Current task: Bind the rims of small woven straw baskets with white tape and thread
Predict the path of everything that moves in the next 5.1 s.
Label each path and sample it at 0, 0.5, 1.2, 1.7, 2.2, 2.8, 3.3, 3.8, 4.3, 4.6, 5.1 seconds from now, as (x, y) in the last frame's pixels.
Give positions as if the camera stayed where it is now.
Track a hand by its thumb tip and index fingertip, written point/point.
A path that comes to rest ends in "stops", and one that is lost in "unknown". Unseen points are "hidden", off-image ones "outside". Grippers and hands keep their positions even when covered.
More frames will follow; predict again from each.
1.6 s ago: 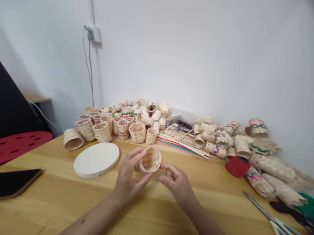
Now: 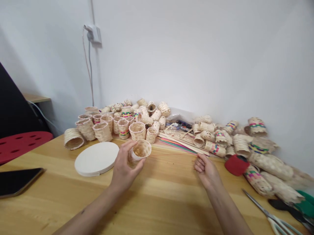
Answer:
small woven straw basket with white-taped rim: (139, 152) (142, 171) (142, 170) (156, 166) (153, 171) (152, 169) (154, 167) (156, 167) (157, 168) (156, 168) (152, 160)
orange-red thread with needle: (178, 153) (178, 153) (183, 152) (171, 155) (170, 157) (168, 161) stops
left hand: (143, 157)/(138, 143) (145, 155)/(142, 147) (144, 153)/(140, 146) (154, 176)/(157, 167) (153, 172)/(153, 171) (155, 172)/(151, 178) (154, 173)/(150, 181) (153, 168)/(154, 171) (154, 169)/(155, 172) (154, 169)/(155, 172) (151, 167)/(154, 169)
right hand: (197, 152)/(203, 160) (198, 150)/(193, 146) (204, 150)/(205, 148) (174, 162)/(171, 167) (170, 163)/(168, 170) (160, 177)/(159, 183) (157, 180)/(152, 184) (168, 168)/(163, 165) (165, 171)/(158, 168) (165, 171)/(158, 169) (162, 174)/(157, 174)

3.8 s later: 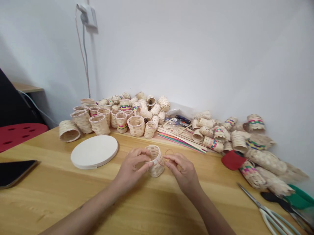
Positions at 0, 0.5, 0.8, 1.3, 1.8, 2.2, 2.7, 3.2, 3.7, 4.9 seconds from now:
small woven straw basket with white-taped rim: (155, 161) (156, 162) (155, 162) (151, 154) (152, 156) (151, 153) (155, 158) (160, 164) (158, 162) (161, 182)
orange-red thread with needle: (168, 155) (168, 156) (169, 156) (168, 156) (167, 156) (167, 156) (167, 157) (169, 160) (169, 159) (163, 183)
left hand: (152, 162)/(153, 165) (153, 163)/(154, 166) (153, 163)/(154, 166) (150, 161)/(152, 163) (152, 164)/(155, 167) (149, 160)/(153, 162) (153, 165)/(157, 167) (160, 175)/(165, 177) (160, 172)/(163, 177) (160, 179)/(158, 186)
right hand: (167, 162)/(162, 159) (164, 165)/(157, 162) (164, 165)/(157, 163) (161, 168)/(155, 168) (159, 168)/(156, 171) (159, 168)/(160, 163) (162, 164)/(160, 163) (165, 175)/(161, 181) (164, 164)/(165, 171) (171, 170)/(168, 178)

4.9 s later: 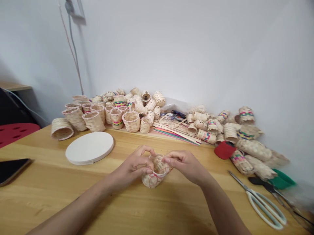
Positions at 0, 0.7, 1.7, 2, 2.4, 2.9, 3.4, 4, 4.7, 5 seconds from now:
small woven straw basket with white-taped rim: (155, 172) (155, 170) (136, 151) (134, 149) (129, 146) (140, 154) (143, 167) (150, 161) stops
orange-red thread with needle: (157, 172) (184, 154) (171, 148) (159, 149) (156, 148) (161, 146) (161, 153) (162, 155) (160, 158) (160, 158)
left hand: (154, 168)/(152, 176) (154, 169)/(153, 175) (146, 157)/(155, 150) (141, 162)/(149, 145) (129, 154)/(143, 146) (142, 147)/(142, 133) (144, 148)/(150, 143) (148, 170)/(157, 151) stops
right hand: (164, 160)/(162, 168) (199, 142)/(199, 146) (191, 140)/(187, 138) (169, 150)/(166, 148) (162, 155)/(162, 157) (166, 150)/(165, 153) (164, 154)/(159, 155) (168, 161)/(160, 163) (166, 161)/(159, 168) (164, 163)/(157, 169)

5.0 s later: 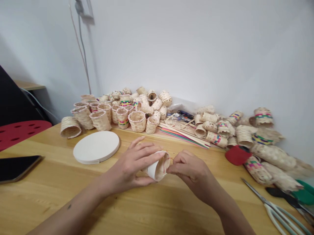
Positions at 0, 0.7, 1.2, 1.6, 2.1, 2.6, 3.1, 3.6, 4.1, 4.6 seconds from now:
small woven straw basket with white-taped rim: (156, 166) (153, 184) (151, 194) (152, 194) (150, 192) (153, 192) (159, 183) (159, 180) (159, 174) (159, 174)
orange-red thread with needle: (168, 163) (168, 162) (165, 165) (160, 168) (160, 164) (162, 165) (166, 160) (167, 160) (165, 162) (165, 163)
left hand: (155, 175)/(166, 155) (157, 169)/(166, 157) (158, 167)/(166, 159) (159, 163)/(156, 169) (160, 163)/(153, 172) (161, 161)/(153, 173) (158, 168)/(168, 164) (164, 185)/(166, 161) (163, 189)/(167, 160) (161, 190)/(163, 156)
right hand: (172, 168)/(165, 175) (166, 175)/(165, 179) (162, 175)/(161, 178) (162, 170)/(159, 172) (163, 168)/(159, 170) (166, 167)/(160, 169) (171, 163)/(166, 164) (171, 163)/(167, 165) (169, 165)/(165, 167) (167, 166)/(166, 170)

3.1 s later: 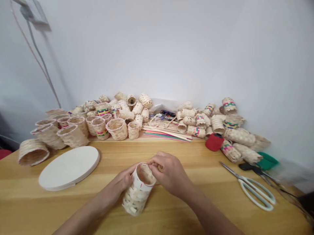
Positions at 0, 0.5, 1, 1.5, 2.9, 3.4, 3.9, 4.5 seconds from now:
small woven straw basket with white-taped rim: (139, 189) (140, 186) (141, 180) (141, 179) (141, 175) (140, 182) (120, 152) (139, 165)
orange-red thread with needle: (147, 163) (147, 164) (145, 166) (144, 167) (146, 161) (136, 178) (178, 150) (148, 164)
left hand: (134, 175)/(150, 167) (144, 190)/(148, 164) (146, 194)/(148, 163) (144, 195)/(143, 160) (144, 181)/(146, 158) (142, 178)/(147, 166) (123, 156)/(120, 140) (142, 177)/(137, 152)
right hand: (151, 165)/(147, 168) (151, 165)/(147, 168) (149, 168)/(146, 171) (147, 169)/(145, 174) (147, 165)/(143, 163) (145, 177)/(137, 187) (239, 123)/(235, 129) (142, 169)/(141, 174)

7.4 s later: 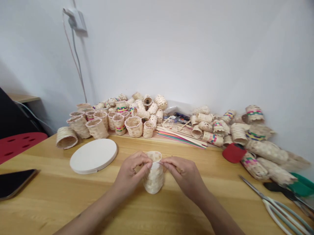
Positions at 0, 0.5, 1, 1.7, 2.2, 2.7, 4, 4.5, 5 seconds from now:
small woven straw basket with white-taped rim: (154, 172) (155, 171) (148, 154) (149, 153) (152, 158) (156, 163) (156, 192) (156, 189) (156, 183)
orange-red thread with needle: (161, 163) (161, 163) (167, 163) (161, 163) (165, 171) (169, 169) (165, 188) (181, 162) (165, 166)
left hand: (152, 163)/(154, 168) (152, 162)/(153, 168) (150, 164)/(153, 166) (151, 164)/(153, 165) (157, 170)/(159, 170) (164, 181)/(165, 181) (159, 180)/(156, 189) (159, 177)/(157, 186) (151, 164)/(158, 160)
right hand: (165, 164)/(159, 164) (164, 165)/(159, 165) (162, 169)/(158, 172) (159, 168)/(159, 164) (166, 163)/(161, 163) (164, 164)/(164, 170) (166, 172)/(170, 178) (195, 146)/(194, 146) (163, 177)/(162, 182)

